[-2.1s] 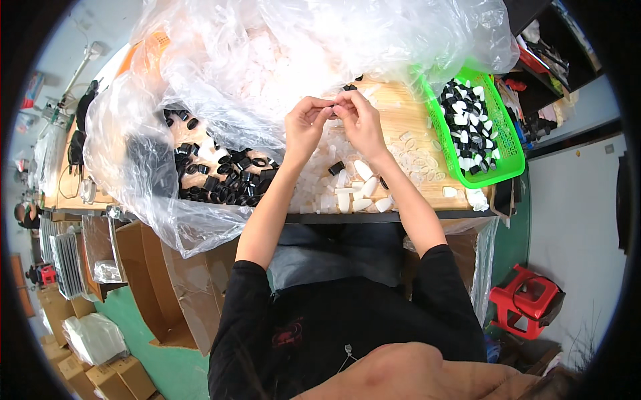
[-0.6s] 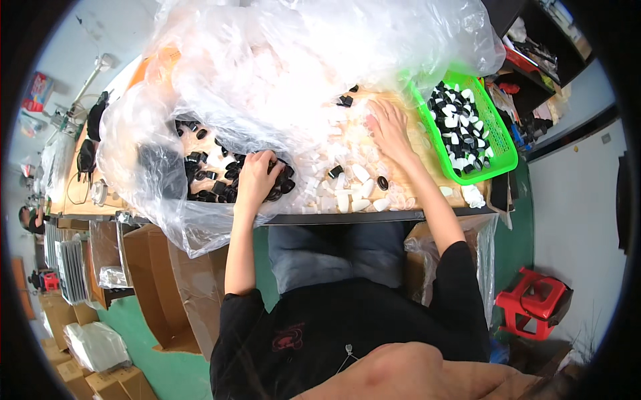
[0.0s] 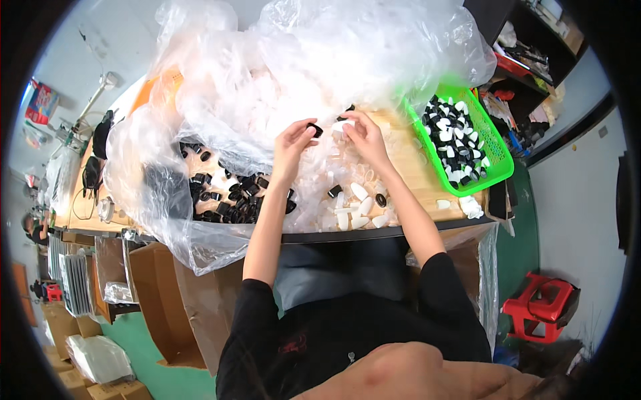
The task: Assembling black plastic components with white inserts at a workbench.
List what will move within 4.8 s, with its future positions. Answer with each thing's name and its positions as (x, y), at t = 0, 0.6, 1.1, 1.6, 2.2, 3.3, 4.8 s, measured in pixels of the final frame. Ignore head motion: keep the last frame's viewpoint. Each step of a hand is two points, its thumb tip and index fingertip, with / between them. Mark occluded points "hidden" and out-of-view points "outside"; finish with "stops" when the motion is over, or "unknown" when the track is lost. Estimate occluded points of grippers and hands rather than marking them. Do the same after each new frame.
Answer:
black oval plastic collar: (316, 130) (330, 136) (329, 137) (338, 131) (343, 128) (336, 139) (332, 142)
white plastic insert: (340, 126) (342, 135) (340, 138) (329, 133) (331, 134) hidden (332, 142)
left hand: (314, 131)/(313, 121) (325, 138)/(332, 128) (323, 139)/(326, 125) (326, 137)/(324, 128) (319, 133)/(324, 132) (334, 147)/(334, 137) (325, 144)/(330, 134)
right hand: (344, 126)/(341, 120) (339, 137)/(341, 128) (335, 139)/(336, 133) (337, 137)/(349, 124) (344, 133)/(344, 131) (344, 139)/(343, 137) (345, 145)/(341, 141)

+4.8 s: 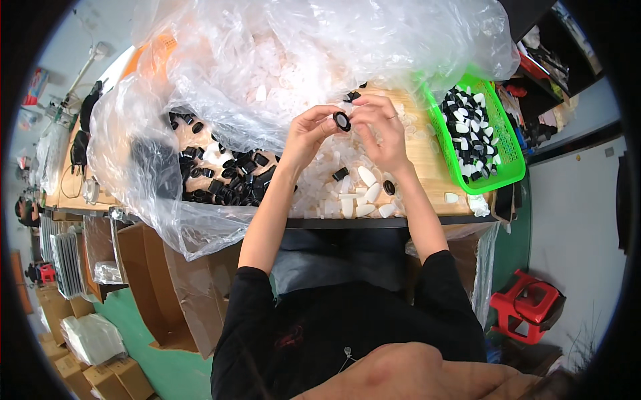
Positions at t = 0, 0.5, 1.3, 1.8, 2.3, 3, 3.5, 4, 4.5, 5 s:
black oval plastic collar: (342, 121) (333, 109) (332, 113) (342, 116) (344, 118) (341, 113) (327, 102) (337, 111) stops
white plastic insert: (342, 121) (328, 112) (332, 113) (342, 117) hidden hidden (327, 103) (337, 112) stops
left hand: (333, 121)/(339, 111) (331, 114)/(335, 101) (325, 115)/(329, 102) (335, 121)/(339, 109) (337, 123)/(341, 111) (338, 122)/(338, 108) (324, 110)/(323, 96) (334, 120)/(336, 105) stops
right hand: (357, 125)/(353, 120) (357, 119)/(360, 115) (366, 128)/(364, 122) (359, 120)/(355, 115) (354, 122)/(352, 115) (351, 122)/(347, 113) (371, 127)/(374, 125) (371, 129)/(376, 127) (388, 127)/(387, 124) (375, 124)/(374, 119)

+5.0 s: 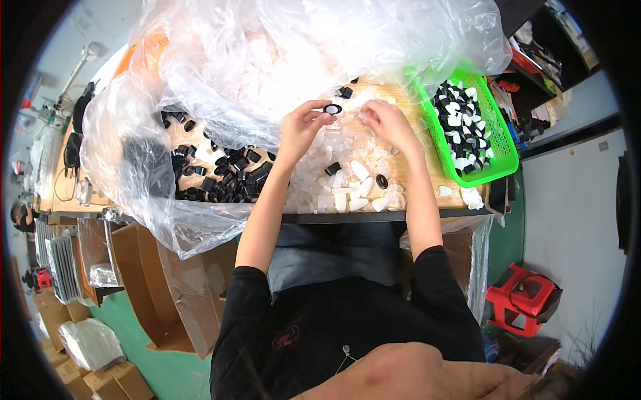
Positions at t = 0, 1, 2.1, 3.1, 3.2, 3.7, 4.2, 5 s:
black oval plastic collar: (333, 109) (338, 114) (374, 88) hidden hidden hidden hidden hidden
black oval plastic collar: hidden hidden hidden (316, 103) (318, 107) (316, 110) (330, 115) (323, 112)
white plastic insert: (360, 170) (360, 170) (360, 170) (360, 170) (360, 170) (360, 170) (342, 115) (344, 105)
translucent plastic cap: (363, 115) (340, 115) hidden hidden hidden hidden hidden hidden
left hand: (328, 116)/(329, 104) (329, 113)/(332, 106) (314, 115)/(312, 98) (313, 109)/(318, 92) (318, 110)/(323, 95) (313, 114)/(316, 101) (326, 118)/(329, 106) (320, 109)/(323, 104)
right hand: (368, 120)/(366, 114) (335, 116)/(336, 111) (379, 101)/(380, 91) (353, 112)/(349, 111) (346, 113)/(343, 112) (355, 148)/(358, 143) (348, 116)/(350, 111) (350, 108)/(354, 102)

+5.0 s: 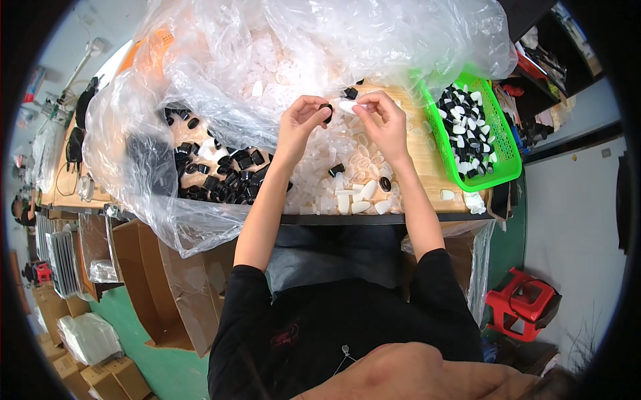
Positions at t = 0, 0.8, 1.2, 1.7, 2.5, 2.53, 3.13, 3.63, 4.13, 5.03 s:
black oval plastic collar: (327, 113) (312, 125) (309, 124) (316, 127) (318, 129) (317, 129) (313, 127) (317, 127) (312, 127) (313, 114)
left hand: (324, 110)/(327, 105) (333, 125)/(329, 116) (330, 123)/(326, 108) (334, 124)/(328, 113) (336, 124)/(331, 116) (336, 124)/(331, 117) (331, 122)/(327, 110) (335, 121)/(329, 116) (331, 122)/(327, 101) (312, 107)/(312, 93)

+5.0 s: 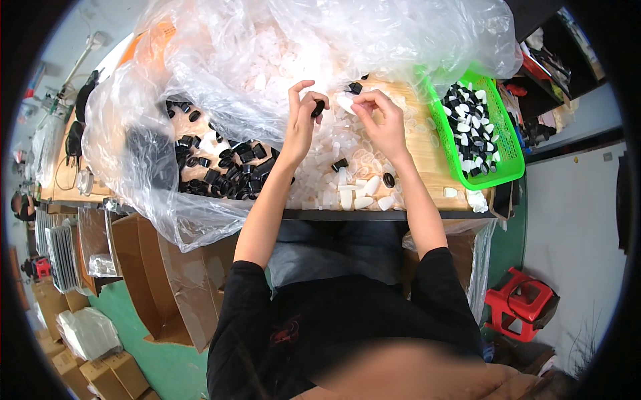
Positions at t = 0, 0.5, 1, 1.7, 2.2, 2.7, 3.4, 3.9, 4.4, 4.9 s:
black oval plastic collar: (317, 108) (339, 107) (343, 109) (345, 103) (350, 104) (339, 105) (339, 104) (339, 105) (340, 106) (325, 96)
white plastic insert: (346, 104) (346, 109) (354, 114) (332, 106) (336, 105) (330, 111) (339, 105) (339, 106) (332, 101) (325, 96)
left hand: (317, 101)/(318, 86) (333, 108)/(336, 97) (334, 110)/(335, 108) (333, 107)/(332, 106) (328, 103)/(333, 105) (339, 113)/(337, 101) (338, 114)/(335, 99) (340, 114)/(336, 99) (339, 114)/(335, 99) (324, 104)/(319, 89)
right hand: (354, 108)/(357, 104) (350, 112)/(353, 107) (343, 114)/(350, 97) (344, 113)/(351, 108) (350, 112)/(348, 106) (353, 105)/(349, 106) (367, 103)/(367, 96) (358, 107)/(359, 102) (352, 111)/(349, 105) (359, 157)/(357, 152)

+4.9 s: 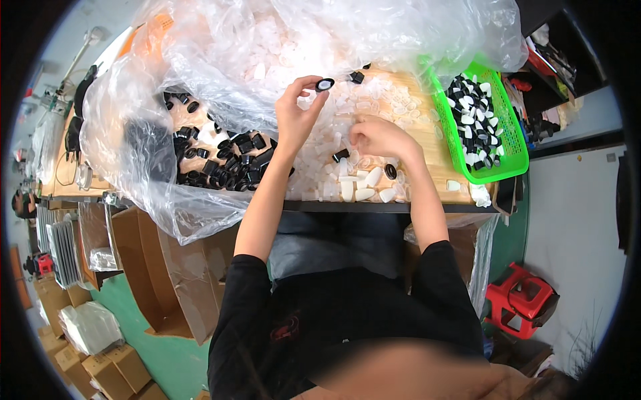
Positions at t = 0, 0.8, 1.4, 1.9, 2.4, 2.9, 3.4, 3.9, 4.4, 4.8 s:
black oval plastic collar: (324, 85) (334, 92) (331, 91) (332, 94) (339, 99) (338, 103) (458, 78) hidden hidden hidden
black oval plastic collar: hidden hidden hidden hidden hidden hidden hidden (256, 137) (255, 123) (332, 82)
translucent plastic cap: hidden hidden hidden (361, 88) (342, 99) (338, 104) (450, 82) hidden hidden hidden
left hand: (324, 93)/(318, 78) (333, 103)/(332, 87) (331, 101)/(329, 86) (327, 102)/(331, 88) (334, 98)/(338, 92) (335, 100)/(338, 95) (272, 126)/(271, 118) (255, 142)/(253, 133) (256, 125)/(251, 112) (326, 84)/(328, 74)
right hand: (360, 147)/(358, 143) (366, 100)/(363, 94) (378, 100)/(374, 97) (366, 97)/(366, 89) (345, 100)/(345, 94) (343, 99)/(343, 94) (456, 80)/(461, 77) (383, 96)/(384, 93) (384, 117)/(383, 113) (341, 158)/(337, 151)

